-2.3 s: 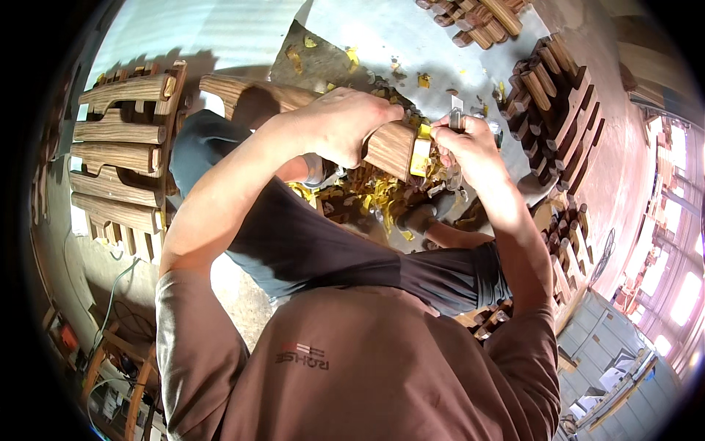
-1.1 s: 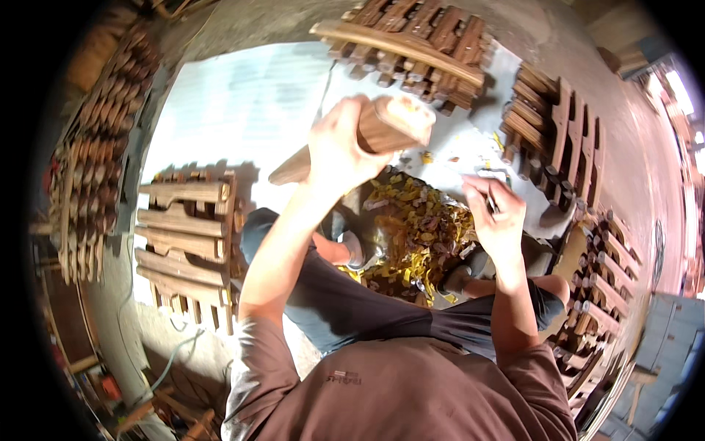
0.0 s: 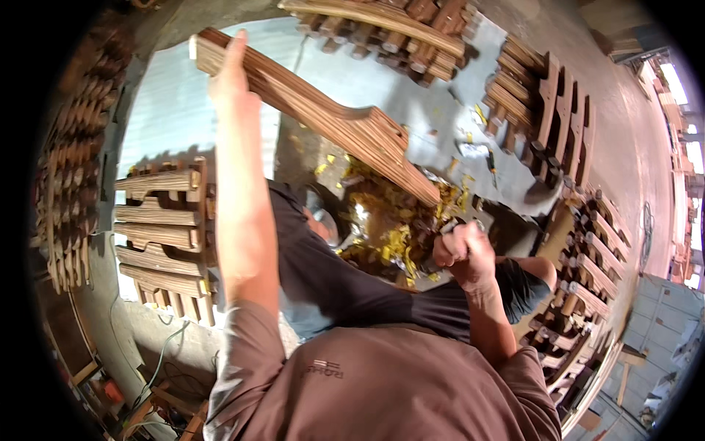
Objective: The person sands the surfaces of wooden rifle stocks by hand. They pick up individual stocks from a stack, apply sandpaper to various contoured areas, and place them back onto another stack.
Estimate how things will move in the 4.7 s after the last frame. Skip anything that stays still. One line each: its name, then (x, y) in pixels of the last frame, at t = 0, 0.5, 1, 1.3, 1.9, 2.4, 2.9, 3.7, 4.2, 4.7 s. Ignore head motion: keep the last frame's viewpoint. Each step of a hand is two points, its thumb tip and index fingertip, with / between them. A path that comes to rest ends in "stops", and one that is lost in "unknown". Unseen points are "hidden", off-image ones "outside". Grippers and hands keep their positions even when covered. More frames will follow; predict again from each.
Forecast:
contoured wooden stock: (319, 116) (324, 136) (320, 141) (336, 148) (348, 151) (351, 146) (372, 140) (597, 241) (602, 241) hidden
metal utility knife: (454, 227) (415, 307) (522, 354) (512, 393) (494, 385) (469, 257) (449, 194) (572, 289) (583, 285) hidden
left hand: (243, 34)/(231, 44) (256, 46)/(242, 51) (246, 51)/(239, 54) (258, 46)/(251, 53) (269, 48)/(260, 53) (273, 48)/(268, 55) (278, 50)/(281, 63) (308, 60)/(311, 67) (224, 76)/(227, 82) (205, 195)/(207, 196)
right hand: (476, 218)/(464, 253) (410, 276)/(403, 272) (589, 421)/(552, 405) (583, 433)/(550, 423) (570, 427)/(540, 438) (522, 296)/(516, 303) (443, 210)/(454, 189) (562, 290)/(568, 294) (577, 287)/(582, 289) (572, 223)/(571, 211)

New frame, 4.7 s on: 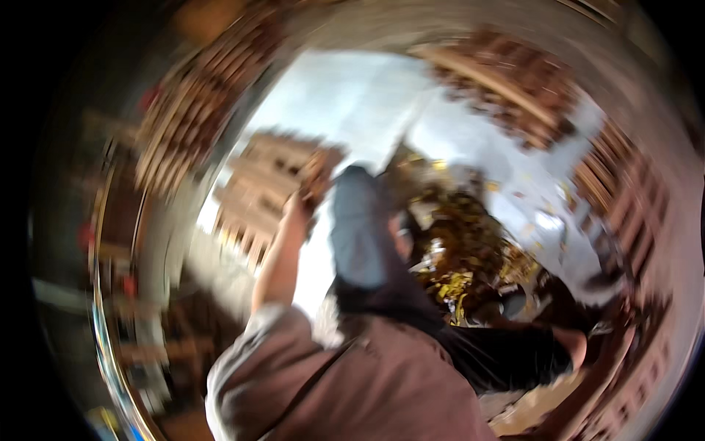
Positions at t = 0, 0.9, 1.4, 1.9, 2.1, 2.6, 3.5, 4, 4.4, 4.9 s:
contoured wooden stock: hidden (235, 227) (222, 165) (401, 131) (409, 136) (392, 127) (397, 132) (415, 150) (415, 146) (412, 143)
metal utility knife: hidden hidden (528, 262) (484, 217) (487, 228) (483, 218) (502, 252) (459, 219) stops
left hand: (310, 187)/(312, 189) (265, 235)/(265, 238) (227, 167)/(241, 151) (406, 127)/(417, 103) (416, 129)/(424, 108) (389, 134)/(408, 97) (411, 125)/(412, 123) (428, 138)/(427, 138) stops
right hand: (618, 310)/(620, 298) (534, 278)/(537, 285) (508, 259)/(508, 267) (454, 212)/(455, 211) (458, 217)/(458, 222) (461, 212)/(462, 216) (501, 241)/(503, 236) (454, 212)/(455, 197) (465, 216)/(459, 201) (450, 211)/(455, 208)

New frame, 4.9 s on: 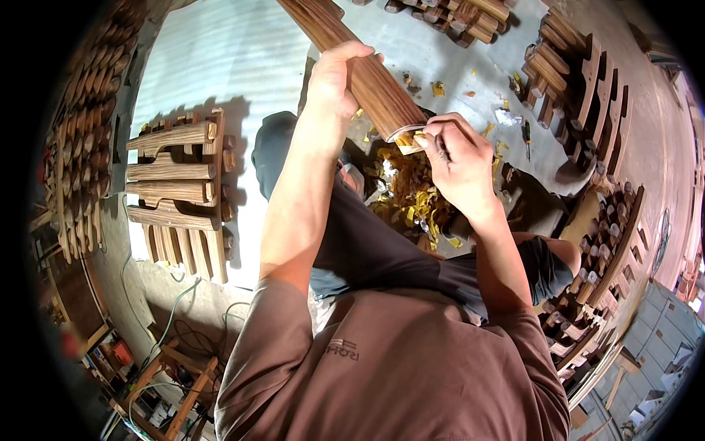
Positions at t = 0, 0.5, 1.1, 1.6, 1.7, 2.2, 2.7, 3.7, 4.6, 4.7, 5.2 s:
contoured wooden stock: (344, 53) (326, 38) (331, 49) (337, 51) (339, 52) (348, 53) (335, 45) (315, 45) (317, 43) (320, 42) (328, 40)
metal utility knife: (442, 148) (479, 122) (461, 161) (432, 155) (431, 153) (435, 142) (468, 163) (429, 137) (466, 143) (471, 139) (449, 134)
left hand: (366, 46)/(363, 39) (328, 32)/(351, 20) (341, 38)/(348, 29) (349, 40)/(354, 34) (351, 40)/(356, 34) (363, 46)/(365, 40) (351, 42)/(357, 24) (338, 41)/(334, 18) (347, 44)/(349, 30) (348, 45)/(346, 26) (356, 47)/(351, 23)
right hand: (425, 135)/(433, 131) (455, 116)/(453, 121) (462, 168)/(468, 161) (455, 165)/(457, 154) (455, 163)/(456, 153) (450, 152)/(453, 149) (438, 148)/(448, 140) (459, 154)/(445, 111) (441, 145)/(440, 133) (433, 140)/(438, 130) (437, 129)/(442, 128)

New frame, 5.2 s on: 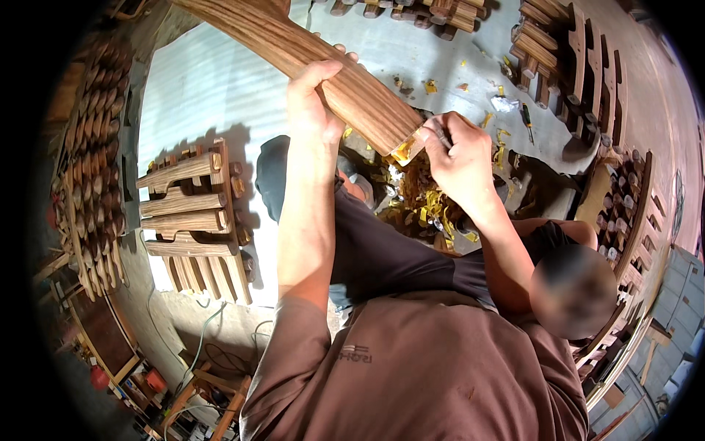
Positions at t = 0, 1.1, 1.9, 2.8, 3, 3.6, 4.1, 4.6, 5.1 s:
contoured wooden stock: (306, 62) (256, 66) (361, 53) (369, 57) (381, 50) (406, 57) (363, 61) (328, 91) (347, 74)
metal utility knife: (442, 133) (492, 140) (496, 89) (507, 121) (502, 106) (451, 78) (497, 125) (472, 216) (465, 170)
left hand: (334, 64)/(325, 40) (295, 73)/(291, 31) (392, 88)/(380, 48) (403, 83)/(374, 35) (417, 100)/(384, 38) (433, 112)/(402, 41) (388, 93)/(364, 45) (286, 72)/(327, 32) (333, 59)/(352, 38)
right hand: (429, 130)/(433, 129) (486, 133)/(492, 141) (463, 73)/(452, 49) (477, 121)/(495, 122) (464, 87)/(464, 57) (461, 73)/(451, 51) (469, 109)/(464, 104) (452, 170)/(443, 177) (451, 173)/(438, 175)

